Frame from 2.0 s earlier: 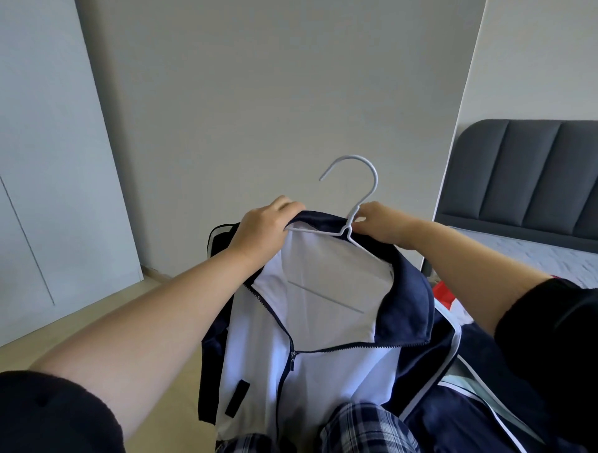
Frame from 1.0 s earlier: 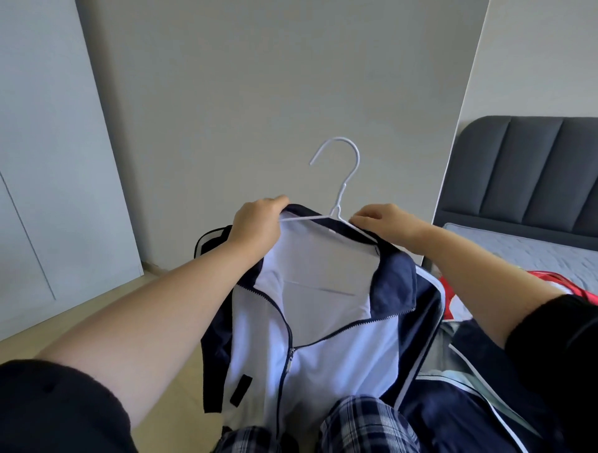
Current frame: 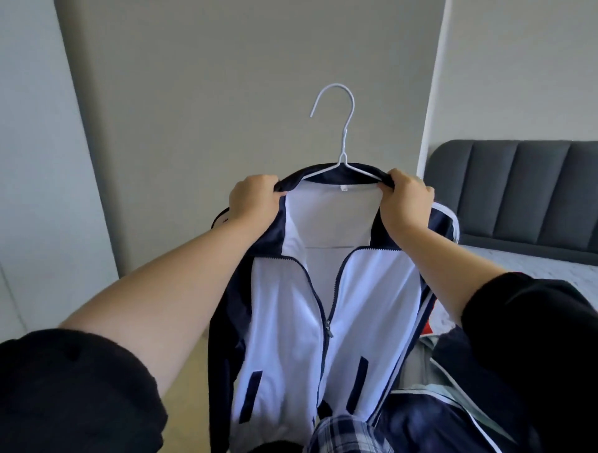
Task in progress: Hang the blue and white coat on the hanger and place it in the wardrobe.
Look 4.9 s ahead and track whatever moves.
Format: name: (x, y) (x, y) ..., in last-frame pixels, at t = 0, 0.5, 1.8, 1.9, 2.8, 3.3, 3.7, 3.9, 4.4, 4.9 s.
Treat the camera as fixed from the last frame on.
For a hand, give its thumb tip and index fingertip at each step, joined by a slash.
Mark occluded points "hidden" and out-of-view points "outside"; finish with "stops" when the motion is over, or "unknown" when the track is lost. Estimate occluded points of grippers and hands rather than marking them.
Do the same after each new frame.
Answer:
navy blue and white jacket: (322, 308) (504, 194) outside outside outside outside (514, 440) (511, 437) (509, 435) (508, 442)
white wire hanger: (343, 159) outside (484, 314) (484, 314) (484, 314) (484, 314) (484, 314) (484, 314) (484, 314) (480, 318)
left hand: (271, 188)/(266, 197) outside (458, 378)/(457, 361) (459, 400)/(462, 387) outside/(494, 452) outside (514, 381)/(494, 380) (495, 377)/(489, 383) (484, 398)/(479, 401) (485, 400)/(484, 402)
right hand: (391, 181)/(388, 188) outside (539, 382)/(546, 360) (536, 382)/(538, 370) (519, 425)/(518, 427) (509, 357)/(505, 354) (513, 359)/(507, 360) (513, 364)/(507, 363) (511, 335)/(502, 332) (535, 344)/(542, 352)

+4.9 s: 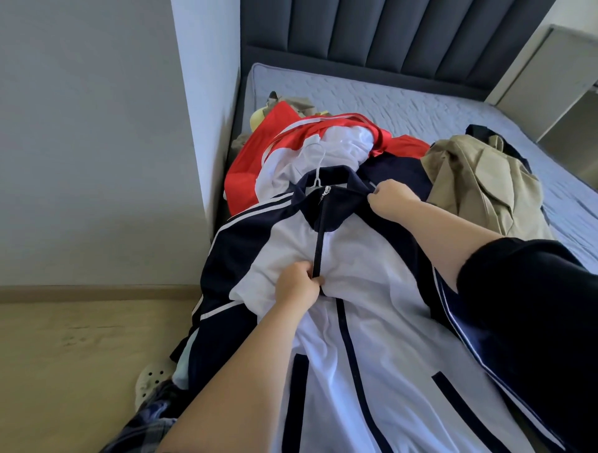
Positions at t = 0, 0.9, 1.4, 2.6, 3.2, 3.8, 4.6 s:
navy blue and white jacket: (341, 313) (256, 303) outside hidden hidden hidden hidden
white wire hanger: (318, 180) outside hidden hidden hidden hidden hidden
left hand: (320, 275)/(319, 278) outside unknown
right hand: (373, 195)/(377, 203) outside/(331, 41) outside unknown

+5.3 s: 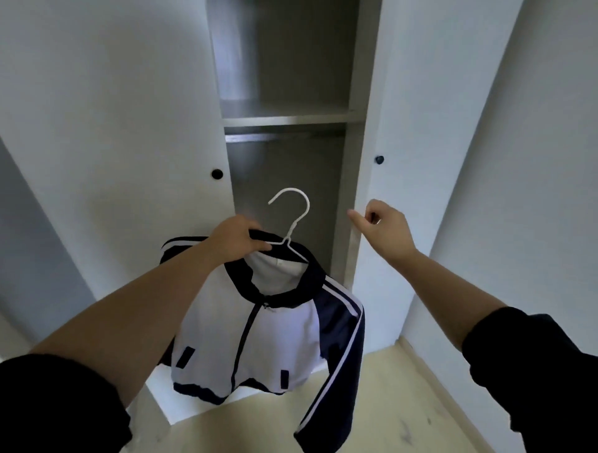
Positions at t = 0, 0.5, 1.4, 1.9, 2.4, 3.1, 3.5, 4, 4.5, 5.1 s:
navy blue and white jacket: (266, 332) (370, 373) (340, 336) (305, 270) (296, 290) (232, 381) (161, 408) (122, 423) (149, 377) (188, 265)
white wire hanger: (287, 238) (349, 246) (332, 226) (298, 209) (281, 220) (181, 281) (105, 298) (109, 284) (172, 241) (187, 184)
white wardrobe door with black knob: (364, 177) (420, 179) (342, 276) stops
white wardrobe door with black knob: (126, 159) (126, 159) (126, 159) (159, 169) (139, 191) (27, 273) outside outside stops
left hand: (271, 248)/(264, 246) (331, 259)/(318, 263) (305, 234)/(307, 227) (232, 223)/(231, 219) (227, 252)/(232, 260) (85, 384)/(87, 380) outside/(1, 406) (27, 422)/(53, 395) (140, 302)/(133, 315) (152, 217)/(151, 227)
right hand: (350, 210)/(370, 226) (457, 219)/(468, 239) (356, 248)/(368, 258) (309, 234)/(312, 238) (289, 244)/(293, 251) (204, 308)/(210, 312) (134, 320)/(135, 329) (120, 319)/(120, 318) (158, 271)/(161, 269) (164, 202)/(163, 204)

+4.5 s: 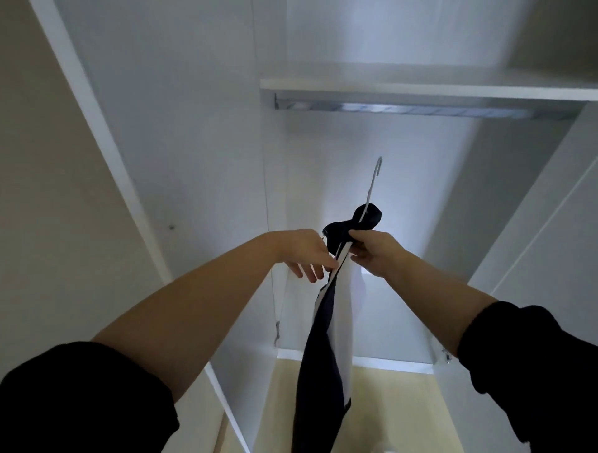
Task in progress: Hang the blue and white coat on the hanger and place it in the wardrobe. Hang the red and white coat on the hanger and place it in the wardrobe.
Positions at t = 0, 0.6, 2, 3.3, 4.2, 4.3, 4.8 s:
navy blue and white jacket: (329, 332) (350, 233) (297, 206) (384, 294) hidden hidden hidden
white wire hanger: (365, 210) (372, 153) (298, 126) hidden hidden hidden hidden
left hand: (339, 263)/(329, 272) (331, 180)/(331, 189) (287, 167)/(282, 162) outside unknown
right hand: (348, 236)/(346, 234) (346, 167)/(345, 169) (344, 160)/(338, 163) outside unknown

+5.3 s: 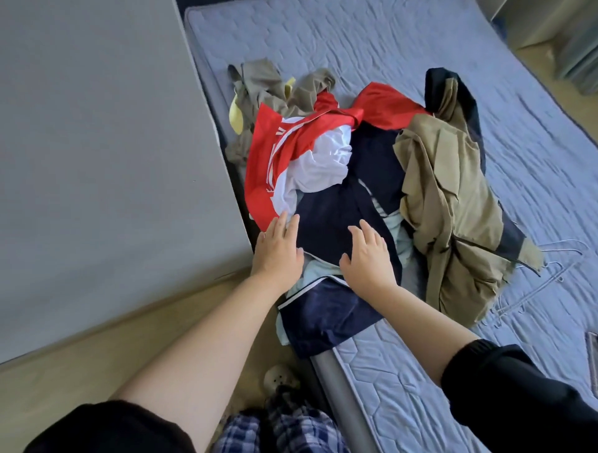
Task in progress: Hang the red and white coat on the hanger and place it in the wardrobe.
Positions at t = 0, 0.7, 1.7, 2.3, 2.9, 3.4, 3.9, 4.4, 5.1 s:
red and white jacket: (299, 159) (299, 159) (360, 246) (370, 304) (515, 246) (383, 297) (349, 239) (344, 249) (344, 257)
left hand: (298, 245)/(292, 212) (270, 243)/(260, 220) (397, 273)/(400, 272) (537, 343)/(574, 342) unknown
right hand: (347, 252)/(353, 224) (284, 209)/(279, 198) (470, 219)/(476, 179) (574, 287)/(587, 320) unknown

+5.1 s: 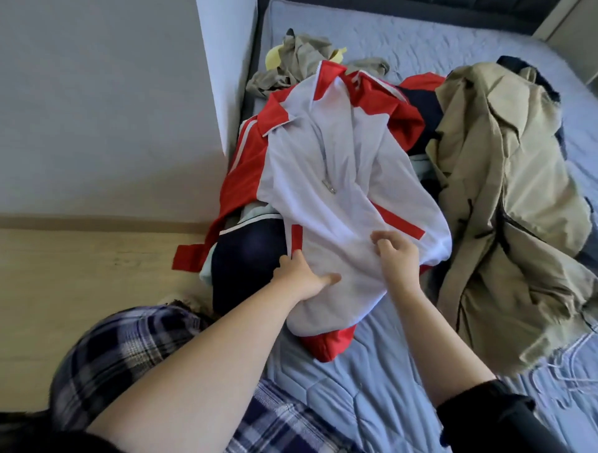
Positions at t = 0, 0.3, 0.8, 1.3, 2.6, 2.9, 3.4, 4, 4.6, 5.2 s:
red and white jacket: (332, 201) (335, 199) (336, 200) (335, 211) (348, 194) (340, 194) (330, 171) (325, 183) (327, 221) (343, 228)
left hand: (339, 276)/(298, 254) (316, 281)/(315, 254) (284, 253)/(287, 250) (293, 251)/(279, 254) (277, 246)/(277, 248) (286, 244)/(305, 238) (311, 243)/(311, 181) (288, 192)/(294, 209) (320, 281)/(312, 265) (304, 266)/(297, 248)
right hand: (382, 242)/(371, 233) (380, 287)/(388, 287) (416, 275)/(411, 279) (400, 283)/(385, 282) (482, 253)/(497, 249) (340, 301)/(361, 253) (347, 225)/(358, 234) (358, 236)/(358, 230) (411, 276)/(427, 261) (445, 261)/(451, 259)

